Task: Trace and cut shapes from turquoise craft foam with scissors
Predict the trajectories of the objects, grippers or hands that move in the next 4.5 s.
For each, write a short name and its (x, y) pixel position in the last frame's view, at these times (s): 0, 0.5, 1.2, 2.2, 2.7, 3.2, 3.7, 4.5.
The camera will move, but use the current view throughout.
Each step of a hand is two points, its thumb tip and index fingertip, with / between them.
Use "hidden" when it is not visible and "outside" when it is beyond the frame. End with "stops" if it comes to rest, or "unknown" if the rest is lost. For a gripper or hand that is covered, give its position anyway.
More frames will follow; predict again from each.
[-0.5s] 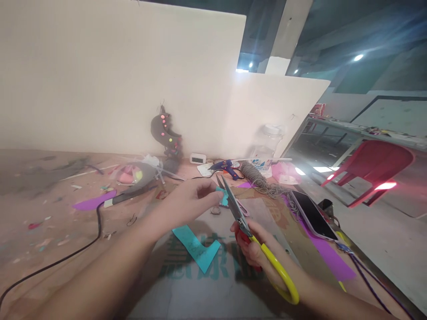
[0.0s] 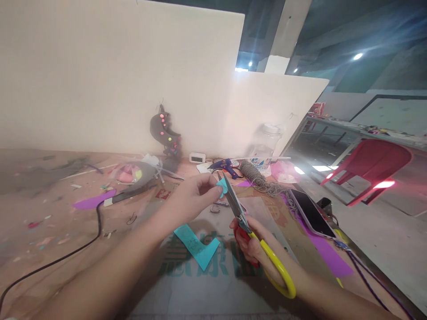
left hand: (223, 188)/(219, 196) (227, 188)/(218, 199) (227, 189)/(219, 200) (227, 193)/(224, 202) (224, 188)/(217, 198) (226, 193)/(219, 201) (225, 194)/(222, 203) (220, 195)/(214, 205)
right hand: (252, 241)/(232, 232) (254, 241)/(232, 231) (251, 240)/(234, 232) (251, 242)/(233, 232) (251, 244)/(232, 231) (253, 242)/(232, 232) (251, 244)/(232, 233) (246, 248)/(229, 234)

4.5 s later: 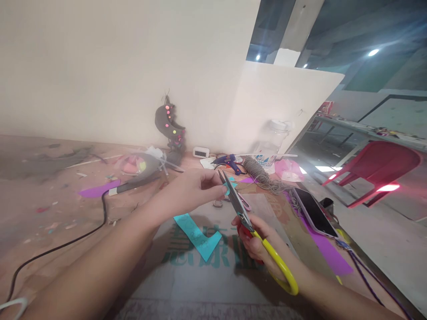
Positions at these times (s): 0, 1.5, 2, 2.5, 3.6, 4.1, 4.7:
yellow and red handled scissors: (250, 228) (240, 205) (244, 205) (243, 202) (242, 205) (234, 225) (232, 225)
L-shaped turquoise foam strip: (198, 237) (198, 237) (198, 237) (198, 237) (199, 230) (204, 231) (206, 232)
tiny turquoise foam cutout: (230, 185) (176, 193) stops
left hand: (226, 189)/(220, 198) (166, 192)/(164, 186) (227, 205)/(224, 193) (226, 212)/(222, 201) (185, 216)/(187, 198) (185, 221)/(194, 212) (185, 223)/(196, 216)
right hand: (251, 242)/(232, 228) (232, 213)/(237, 198) (235, 208)/(239, 194) (235, 209)/(239, 193) (234, 212)/(238, 195) (224, 233)/(226, 218) (230, 234)/(230, 218)

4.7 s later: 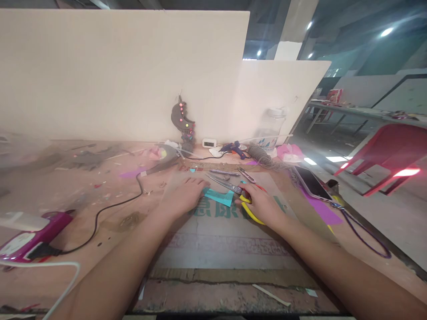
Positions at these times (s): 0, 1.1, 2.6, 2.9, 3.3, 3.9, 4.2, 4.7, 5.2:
yellow and red handled scissors: (239, 193) (237, 196) (264, 175) (247, 189) (243, 198) (243, 192) (251, 186) (251, 190) (246, 190)
L-shaped turquoise foam strip: (219, 196) (212, 188) (232, 178) (210, 147) (227, 158) (223, 196) stops
small turquoise foam piece: hidden hidden hidden hidden hidden (199, 168) (216, 178) (237, 200) (235, 205)
left hand: (201, 193)/(209, 189) (202, 195)/(201, 190) unknown
right hand: (238, 200)/(237, 188) (236, 203)/(235, 191) (249, 180)/(255, 175) (240, 198)/(240, 194) (236, 202)/(236, 204) (238, 194)/(240, 203) (241, 191)/(240, 188) (238, 198)/(239, 186) (238, 201)/(236, 186)

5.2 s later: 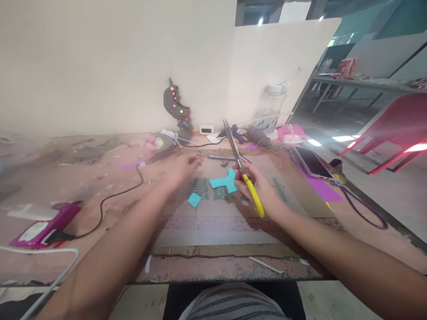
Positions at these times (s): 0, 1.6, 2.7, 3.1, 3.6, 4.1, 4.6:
yellow and red handled scissors: (243, 173) (237, 182) (231, 189) stops
small turquoise foam piece: (231, 186) (231, 186) (195, 154) (196, 158) (198, 159) stops
right hand: (234, 184)/(233, 171) (232, 186)/(228, 172) (225, 199)/(224, 196) (227, 200)/(220, 193) (227, 197)/(224, 195) stops

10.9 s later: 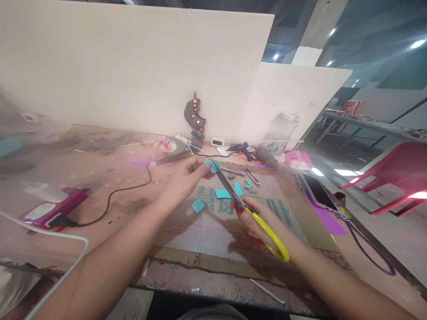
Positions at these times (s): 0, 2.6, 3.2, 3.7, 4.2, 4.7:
small turquoise foam piece: (211, 165) (220, 172) (220, 171) (219, 171) (221, 175) (221, 176)
left hand: (212, 163)/(209, 170) (223, 177)/(220, 190) (220, 174)/(218, 187) (217, 172)/(216, 183) (219, 176)/(218, 186) (220, 176)/(218, 187)

